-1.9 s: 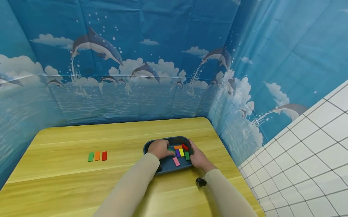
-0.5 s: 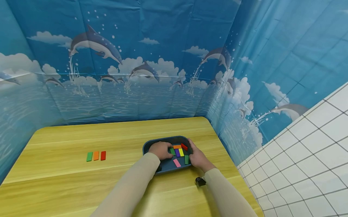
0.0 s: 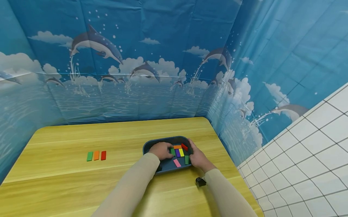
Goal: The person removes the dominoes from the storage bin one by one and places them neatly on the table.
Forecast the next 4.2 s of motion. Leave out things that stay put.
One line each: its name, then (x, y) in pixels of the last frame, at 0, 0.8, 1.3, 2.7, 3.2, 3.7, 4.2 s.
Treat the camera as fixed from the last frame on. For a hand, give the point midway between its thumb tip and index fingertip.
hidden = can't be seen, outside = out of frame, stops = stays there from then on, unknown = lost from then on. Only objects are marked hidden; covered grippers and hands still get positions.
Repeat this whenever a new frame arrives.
dark green domino: (173, 152) (174, 146) (153, 140) (111, 153) stops
left hand: (179, 152) (181, 147) (159, 140) (117, 152) (159, 142) (181, 149) (183, 152)

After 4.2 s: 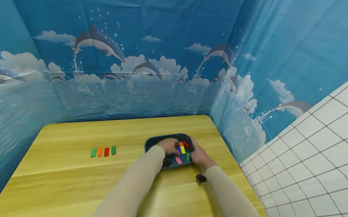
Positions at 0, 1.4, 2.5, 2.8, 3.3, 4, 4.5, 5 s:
purple domino: (179, 150) (179, 151) (178, 151) (177, 151) (177, 151) (173, 138) (131, 133) (120, 148)
left hand: (185, 150) (185, 152) (184, 153) (184, 152) (183, 151) (180, 139) (140, 133) (128, 147)

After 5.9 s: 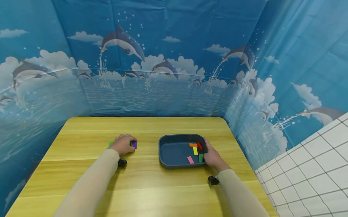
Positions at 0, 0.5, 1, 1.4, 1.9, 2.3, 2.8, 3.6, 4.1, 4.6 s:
yellow domino: (195, 151) (195, 151) (195, 151) (195, 151) (195, 151) (195, 151) (195, 152) (195, 147) (179, 141) (131, 152)
left hand: (142, 145) (144, 140) (179, 136) (198, 142) (202, 150) (201, 152) (201, 154) (201, 148) (186, 143) (138, 152)

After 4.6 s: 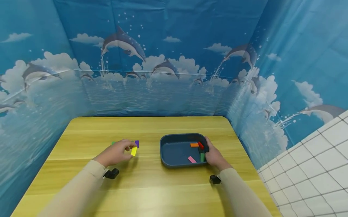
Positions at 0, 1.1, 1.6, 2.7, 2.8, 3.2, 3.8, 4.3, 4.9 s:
yellow domino: (134, 151) (110, 156) stops
left hand: (140, 151) (118, 157) (118, 156) (196, 147) (197, 150) (198, 158) (195, 159) stops

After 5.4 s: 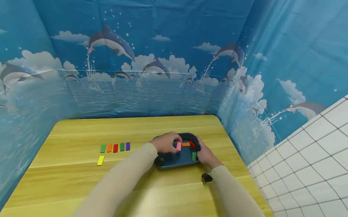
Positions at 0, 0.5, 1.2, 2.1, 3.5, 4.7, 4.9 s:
pink domino: (179, 146) (138, 144) (107, 161) (107, 161) hidden (107, 160) (107, 160)
left hand: (185, 147) (146, 145) (115, 161) (115, 162) (123, 151) (196, 138) (198, 144)

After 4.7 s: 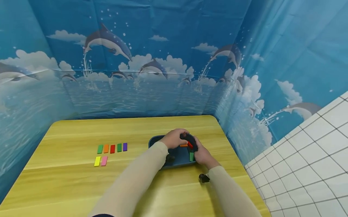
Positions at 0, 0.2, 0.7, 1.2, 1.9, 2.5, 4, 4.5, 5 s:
red domino: (190, 145) (190, 145) (190, 145) (188, 147) (187, 147) (188, 148) (190, 142) (164, 142) (122, 155)
left hand: (194, 138) (195, 144) (196, 145) (194, 148) (193, 148) (193, 149) (196, 143) (170, 142) (127, 155)

